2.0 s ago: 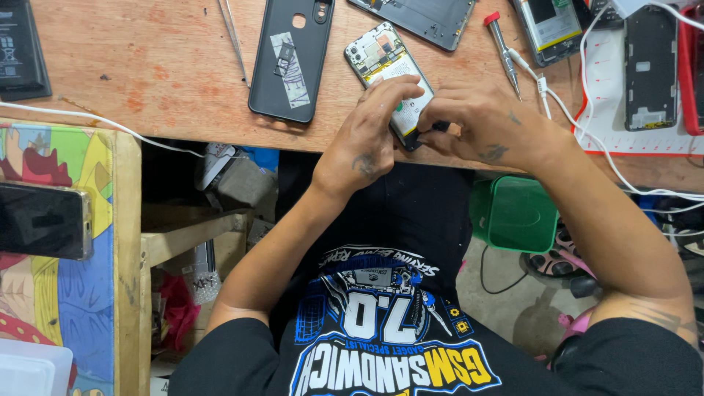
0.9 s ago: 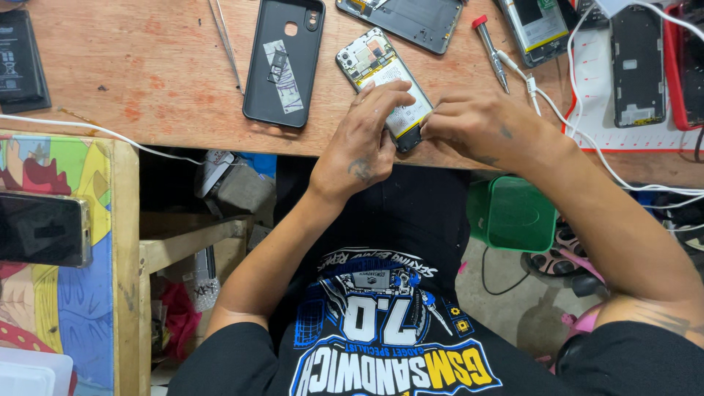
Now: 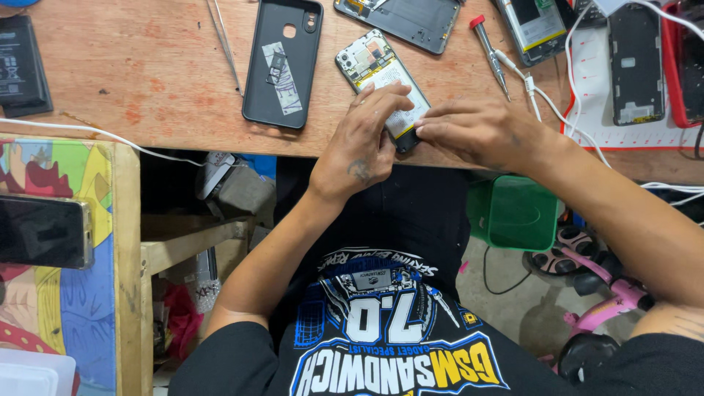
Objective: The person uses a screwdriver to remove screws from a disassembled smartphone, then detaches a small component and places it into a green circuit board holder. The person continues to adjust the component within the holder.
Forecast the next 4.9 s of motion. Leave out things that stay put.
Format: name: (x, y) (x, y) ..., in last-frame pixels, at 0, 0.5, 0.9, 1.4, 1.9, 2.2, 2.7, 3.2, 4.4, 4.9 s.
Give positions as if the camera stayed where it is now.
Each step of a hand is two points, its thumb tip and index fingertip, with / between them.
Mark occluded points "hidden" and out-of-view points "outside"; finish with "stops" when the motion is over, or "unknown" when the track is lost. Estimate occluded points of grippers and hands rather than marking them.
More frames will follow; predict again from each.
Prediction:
left hand: (385, 135)/(406, 106) (387, 135)/(407, 107) (388, 137)/(409, 108) (384, 134)/(410, 109) (385, 134)/(410, 109) (385, 136)/(411, 110) (411, 149)/(411, 118) (411, 149)/(409, 122) (406, 153)/(408, 126) (409, 151)/(405, 127)

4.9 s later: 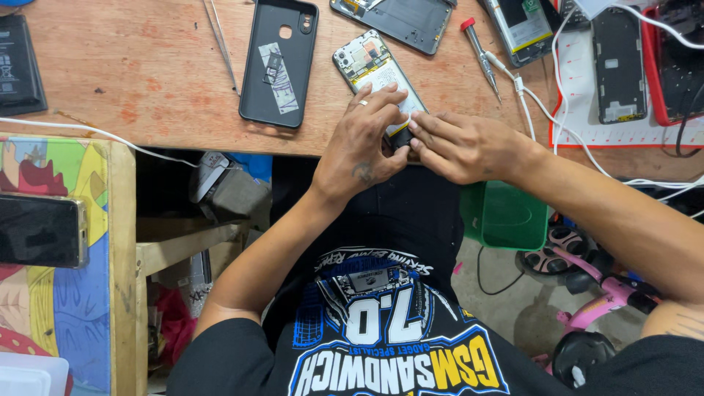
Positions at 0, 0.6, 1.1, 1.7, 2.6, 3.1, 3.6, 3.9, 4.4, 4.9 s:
black speaker module: (403, 137) (403, 137) (412, 133) (413, 133) (415, 133) (436, 94) (456, 85) (462, 76) stops
left hand: (404, 149)/(399, 125) (403, 148)/(402, 123) (407, 149)/(402, 124) (405, 151)/(401, 125) (404, 155)/(401, 127) (409, 148)/(405, 83) (371, 132)/(360, 93) (392, 154)/(364, 112) (388, 158)/(363, 114) (397, 116)/(415, 114)
right hand: (428, 152)/(417, 135) (432, 152)/(418, 135) (435, 134)/(428, 117) (426, 143)/(427, 116) (434, 143)/(438, 119) (448, 103)/(453, 99) (456, 102)/(469, 90) (406, 127)/(421, 90) (416, 122)/(427, 79) (421, 114)/(427, 70)

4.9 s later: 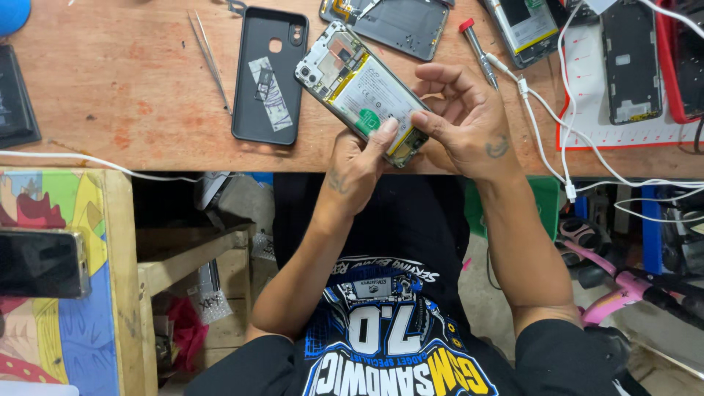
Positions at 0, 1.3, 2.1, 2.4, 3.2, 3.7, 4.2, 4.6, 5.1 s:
opened smartphone with exposed battery: (365, 95) (354, 75) (353, 79) (353, 77) (356, 85) (354, 84) (353, 89) (361, 89) (369, 92)
small green circuit board: (409, 147) (402, 123) (403, 127) (403, 126) (405, 117) (407, 117) (404, 136) (404, 141) (399, 150)
left hand: (389, 123)/(408, 119) (387, 106)/(404, 102) (385, 109)/(405, 110) (388, 111)/(404, 107) (394, 119)/(400, 112) (393, 120)/(399, 113) (390, 119)/(397, 118) (391, 122)/(398, 118) (389, 125)/(399, 123)
right hand: (415, 120)/(420, 73) (488, 73)/(460, 59) (496, 72)/(468, 56) (495, 81)/(466, 63) (521, 90)/(477, 70) (519, 77)/(480, 67) (421, 110)/(432, 93) (418, 118)/(428, 98) (423, 128)/(427, 112)

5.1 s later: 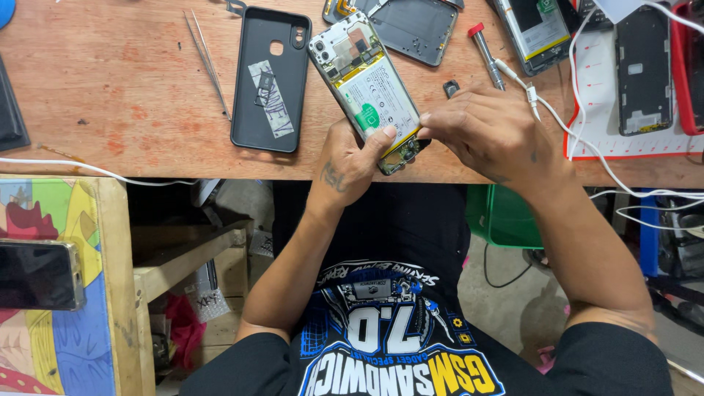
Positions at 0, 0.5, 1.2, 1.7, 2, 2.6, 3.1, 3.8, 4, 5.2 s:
right hand: (426, 133)/(431, 118) (431, 145)/(421, 131) (428, 145)/(423, 132) (425, 152)/(415, 138) (421, 144)/(423, 127) (422, 144)/(411, 131) (417, 153)/(415, 139) (450, 110)/(467, 85) (443, 131)/(438, 119) (426, 143)/(425, 128)

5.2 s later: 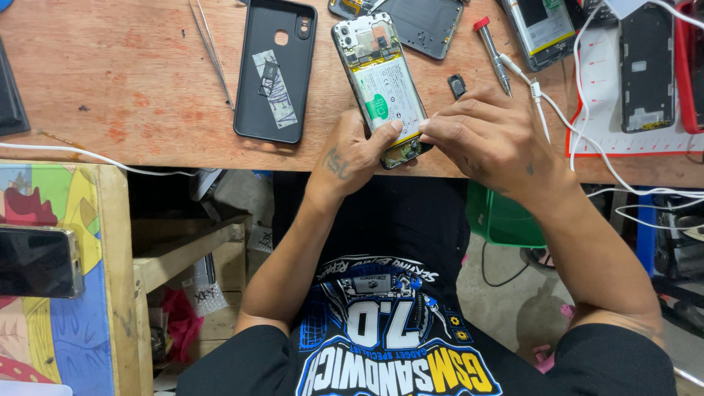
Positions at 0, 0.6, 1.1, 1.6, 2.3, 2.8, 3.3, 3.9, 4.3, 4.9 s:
small green circuit board: (404, 152) (404, 151) (403, 155) (405, 150) (392, 147) (389, 148) (392, 148) (407, 149) (409, 149) (465, 141)
left hand: (399, 122)/(410, 125) (398, 121)/(409, 123) (397, 124)/(409, 121) (395, 119)/(402, 120) (393, 113)/(400, 116) (393, 114)/(403, 117) (397, 116)/(404, 116) (395, 121)/(407, 118) (399, 122)/(410, 121) (393, 111)/(397, 111)
right hand: (430, 138)/(428, 123) (426, 144)/(424, 122) (424, 147)/(433, 111) (428, 139)/(427, 119) (415, 160)/(405, 143) (417, 167)/(404, 148) (418, 165)/(410, 149) (425, 155)/(430, 123) (416, 154)/(413, 126) (473, 140)/(485, 135)

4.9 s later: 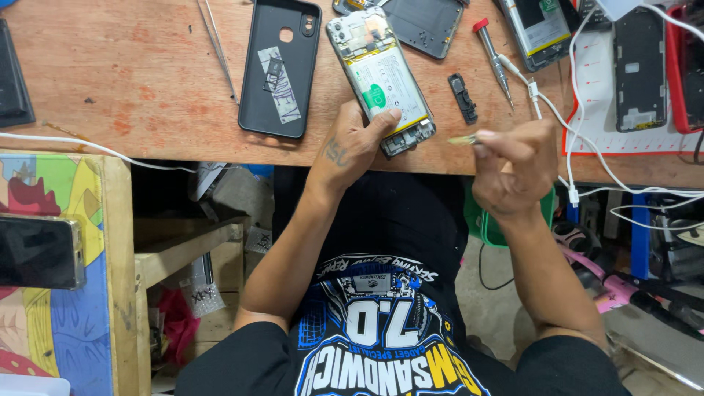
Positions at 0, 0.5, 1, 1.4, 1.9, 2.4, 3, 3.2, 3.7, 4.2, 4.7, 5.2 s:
opened smartphone with exposed battery: (381, 82) (401, 44) outside outside (395, 9) (403, 5) stops
small green circuit board: (466, 140) (465, 122) (482, 111) (477, 110) (463, 103) (434, 114) (427, 92) (426, 93) (419, 101) stops
left hand: (395, 111)/(399, 111) (434, 69)/(421, 70) (454, 8)/(443, 33) (428, 17)/(410, 28) (394, 41)/(386, 41) (421, 103)/(419, 107) (418, 110)/(414, 113) (417, 107)/(415, 110) (410, 117)/(412, 106) (410, 117)/(411, 108) (402, 109)/(414, 98) (408, 111)/(402, 97)
right hand: (474, 138)/(486, 133) (471, 135)/(483, 116) (482, 124)/(497, 112) (476, 123)/(493, 113) (459, 116)/(481, 106) (438, 125)/(461, 109) (438, 102)/(433, 101) (438, 100)/(430, 100) (431, 108)/(432, 103) (454, 85)/(461, 79) (437, 108)/(443, 87) (428, 110)/(435, 108)

